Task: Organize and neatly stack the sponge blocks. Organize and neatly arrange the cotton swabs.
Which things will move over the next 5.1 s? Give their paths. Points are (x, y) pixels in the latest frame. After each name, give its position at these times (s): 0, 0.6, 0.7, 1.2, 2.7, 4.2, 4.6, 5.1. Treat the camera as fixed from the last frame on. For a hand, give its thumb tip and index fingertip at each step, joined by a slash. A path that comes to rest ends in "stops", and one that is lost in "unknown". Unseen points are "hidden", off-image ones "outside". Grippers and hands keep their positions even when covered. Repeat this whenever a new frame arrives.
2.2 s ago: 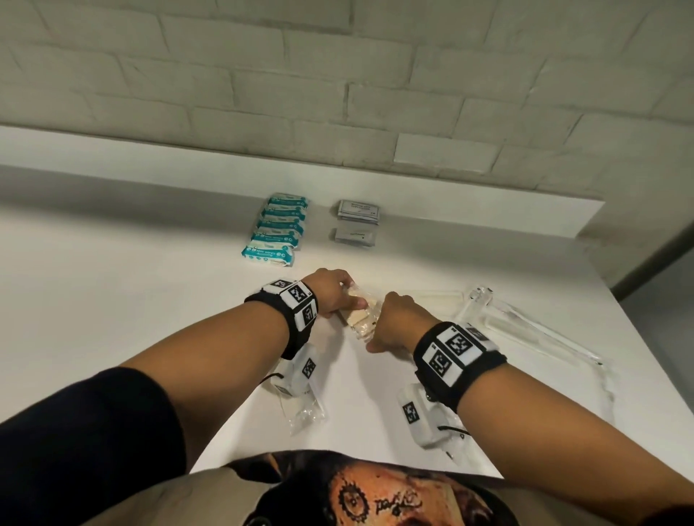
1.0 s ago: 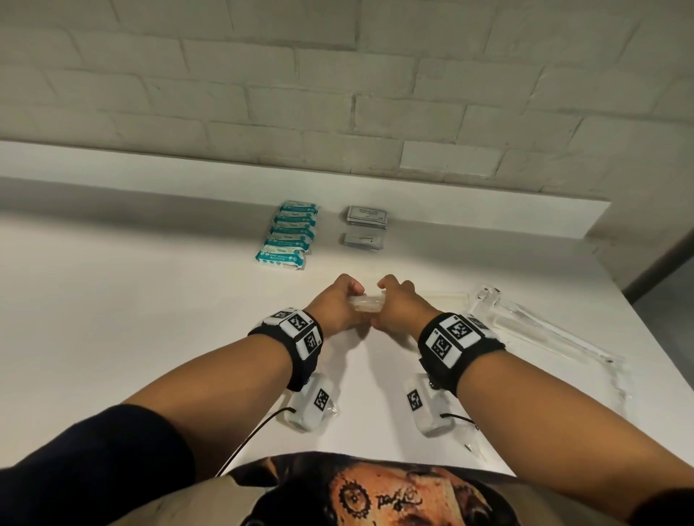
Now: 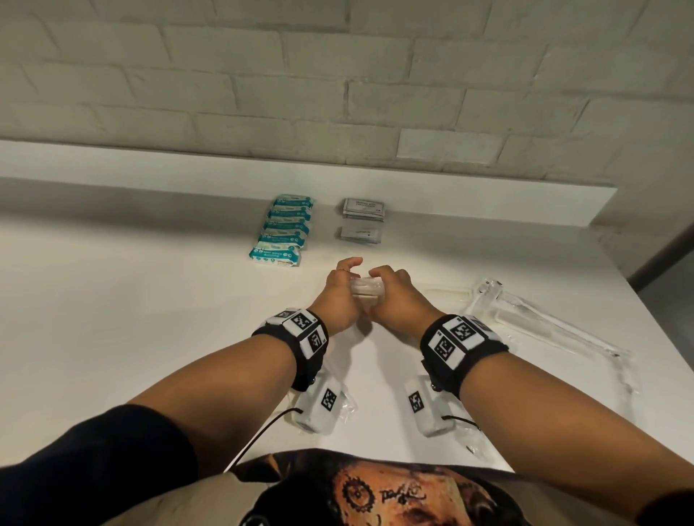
stack of wrapped yellow sponge blocks: (367, 289) (362, 268) (359, 253) (350, 260) stops
long swab in clear wrapper: hidden hidden hidden hidden (345, 353) (458, 284) (521, 284) (545, 324)
long swab in clear wrapper: (567, 325) (567, 325) (567, 325) (567, 325) (567, 325) (578, 310) (645, 290) (648, 295)
left hand: (369, 303)/(359, 261) (362, 284)/(339, 249) (363, 272)/(354, 258) (345, 260)/(343, 258) (305, 357)/(307, 349) (452, 322)/(442, 321) (511, 315)/(495, 318) (537, 355)/(523, 361)
right hand: (363, 311)/(366, 274) (364, 282)/(367, 270) (365, 272)/(367, 263) (355, 261)/(359, 265) (398, 343)/(388, 327) (584, 331)/(586, 314) (636, 331)/(630, 326) (625, 340)/(621, 329)

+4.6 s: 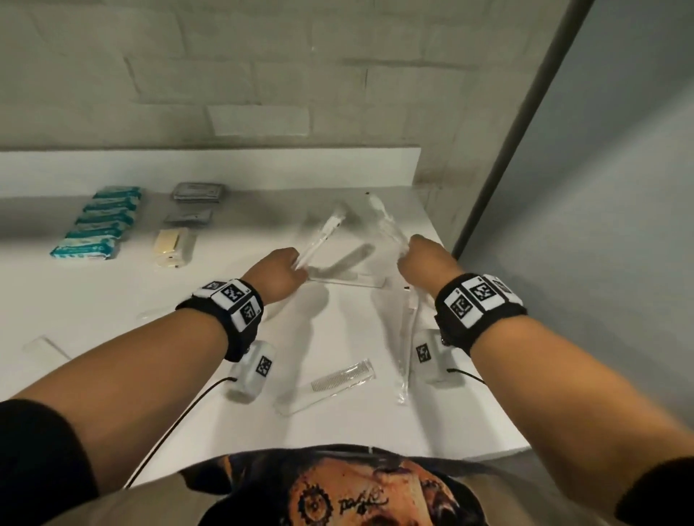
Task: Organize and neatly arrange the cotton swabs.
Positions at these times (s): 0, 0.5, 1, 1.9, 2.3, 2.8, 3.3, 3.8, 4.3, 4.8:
long swab in clear wrapper: (320, 239) (336, 270) (285, 240) (261, 181) (259, 203) (254, 221) (255, 216) (249, 205) (243, 204) (237, 181)
long swab in clear wrapper: (347, 280) (347, 280) (347, 280) (302, 231) (288, 216) (274, 209) (271, 217) (276, 221) (265, 216) (253, 192)
long swab in clear wrapper: hidden hidden hidden (308, 211) (300, 198) (300, 198) (300, 198) (300, 198) (300, 198) (285, 193)
long swab in clear wrapper: (388, 224) (368, 230) (312, 204) (330, 198) stops
left hand: (307, 268)/(294, 273) (323, 297)/(308, 305) (258, 246)/(249, 227) (244, 168)/(234, 162) (261, 152)/(261, 156) (271, 262)/(270, 246) (245, 245)/(241, 250) (236, 241)/(242, 231) (249, 253)/(257, 245) (245, 226)/(252, 220)
right hand: (408, 262)/(409, 260) (398, 271)/(397, 263) (320, 207)/(324, 200) (327, 231)/(326, 221) (321, 257)/(320, 254) (313, 259)/(296, 239) (292, 244)/(290, 240) (307, 246)/(293, 234) (291, 259)/(276, 236) (268, 210)/(267, 200)

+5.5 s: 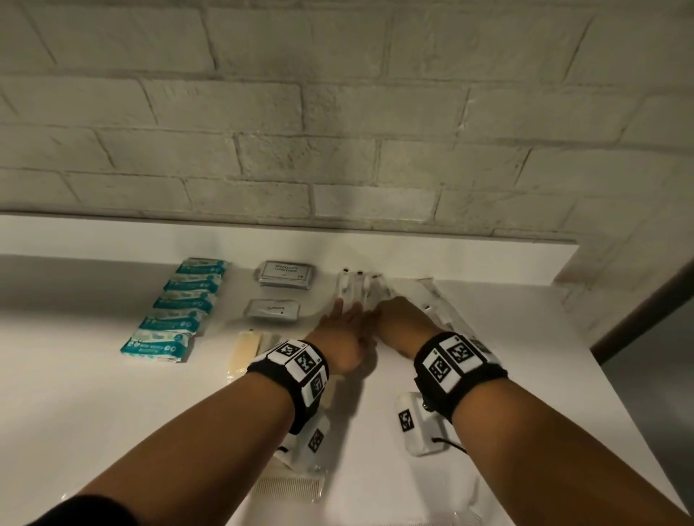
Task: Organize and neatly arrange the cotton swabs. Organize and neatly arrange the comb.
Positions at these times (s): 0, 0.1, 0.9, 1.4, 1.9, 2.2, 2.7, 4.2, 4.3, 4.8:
long swab in clear wrapper: (343, 291) (335, 304) stops
long swab in clear wrapper: (373, 291) (373, 289) (368, 307) stops
long swab in clear wrapper: (440, 320) (440, 320) (432, 313) (387, 313) stops
long swab in clear wrapper: (455, 314) (455, 314) (455, 314) (427, 286) (411, 320) (407, 318) (409, 319) (407, 310) stops
white comb in clear wrapper: (287, 485) (287, 485) (287, 485) (287, 485) (287, 485) (287, 485) (287, 485) (306, 482) (303, 499) (138, 523)
left hand: (371, 339)/(368, 310) (369, 341)/(366, 311) (386, 353)/(390, 319) (387, 349)/(391, 313) (397, 350)/(402, 322) (396, 350)/(399, 318) (368, 314)/(337, 288) outside/(265, 479) outside/(263, 494) outside/(119, 506)
right hand: (377, 323)/(380, 324) (386, 317)/(382, 314) (459, 343)/(457, 341) (424, 301)/(417, 300) (419, 324)/(421, 313) (414, 324)/(408, 298) (441, 333)/(424, 296) outside outside outside

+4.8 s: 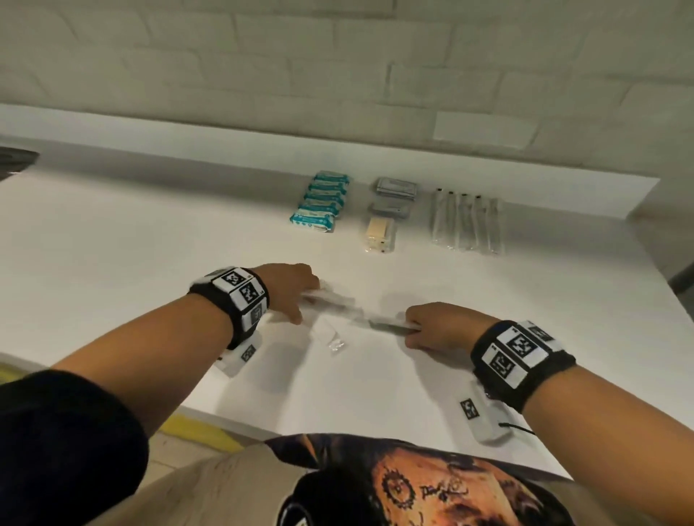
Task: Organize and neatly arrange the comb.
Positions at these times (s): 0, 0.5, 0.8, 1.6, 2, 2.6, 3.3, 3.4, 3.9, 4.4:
white comb in clear wrapper: (327, 300) (399, 283) (485, 260) (548, 280) (549, 223) (544, 238) (538, 230) (540, 228) stops
white comb in clear wrapper: (390, 324) (440, 254) (553, 261) (593, 289) (595, 264) (564, 254) (572, 245) (581, 226) stops
white comb in clear wrapper: (330, 336) (462, 320) (509, 314) (583, 346) (583, 346) (583, 346) (583, 346) (574, 338) (610, 288) (581, 251)
left hand: (301, 321)/(313, 292) (387, 298)/(374, 295) (494, 280)/(486, 272) (560, 260)/(567, 279) (556, 240)/(556, 228) (544, 267)/(543, 253) (543, 258)/(534, 251) (543, 257)/(536, 250) (561, 256)/(558, 242) (556, 264)/(549, 255)
right hand: (408, 338)/(414, 335) (416, 297)/(425, 283) (536, 306)/(540, 284) (602, 302)/(618, 298) (603, 261)/(606, 253) (575, 274)/(564, 244) (574, 273)/(574, 262) (583, 317)/(578, 301) (622, 269)/(623, 235) (594, 266)/(574, 231)

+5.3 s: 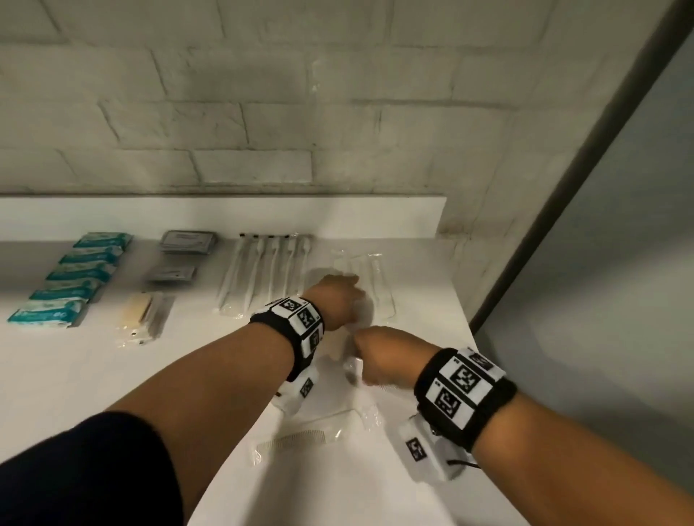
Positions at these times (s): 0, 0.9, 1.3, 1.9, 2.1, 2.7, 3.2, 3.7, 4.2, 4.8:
white comb in clear wrapper: (367, 393) (402, 290) (417, 272) stops
white comb in clear wrapper: (312, 436) (312, 436) (312, 436) (327, 426) (364, 387) (440, 304) (439, 296) (434, 287) (428, 268) (419, 268)
left hand: (355, 311)/(357, 299) (366, 309)/(372, 301) (363, 309)/(375, 297) (369, 300)/(379, 296) (369, 300)/(382, 293) (403, 295)/(400, 286) (413, 304)/(405, 293) (387, 303)/(388, 288) (360, 306)/(365, 280) (343, 315)/(340, 284)
right hand: (363, 373)/(354, 357) (410, 304)/(408, 282) (357, 425)/(356, 398) (361, 401)/(341, 387) (402, 382)/(391, 372) (439, 303)/(430, 281) (434, 293)/(425, 267) (429, 299)/(406, 282) (418, 303)/(387, 293) (387, 310)/(360, 296)

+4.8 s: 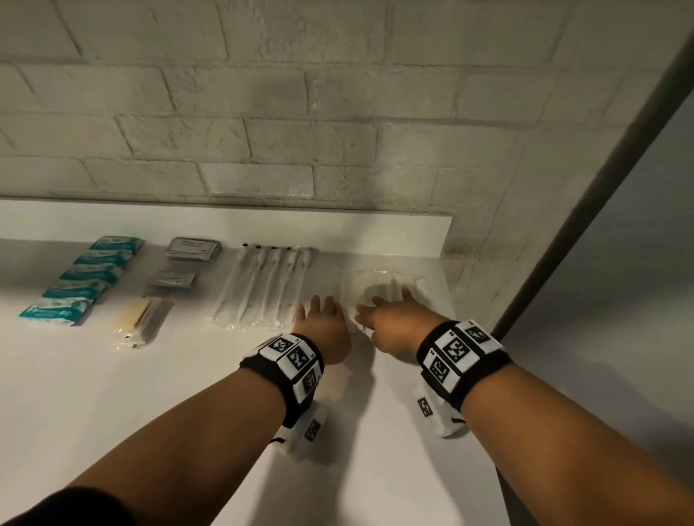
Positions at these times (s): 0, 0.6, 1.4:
white comb in clear wrapper: (414, 290) (417, 289) (430, 295)
left hand: (333, 333)/(335, 300) (341, 331)/(344, 293) (371, 348)/(387, 312)
right hand: (378, 331)/(353, 314) (379, 331)/(366, 315) (436, 329)/(413, 312)

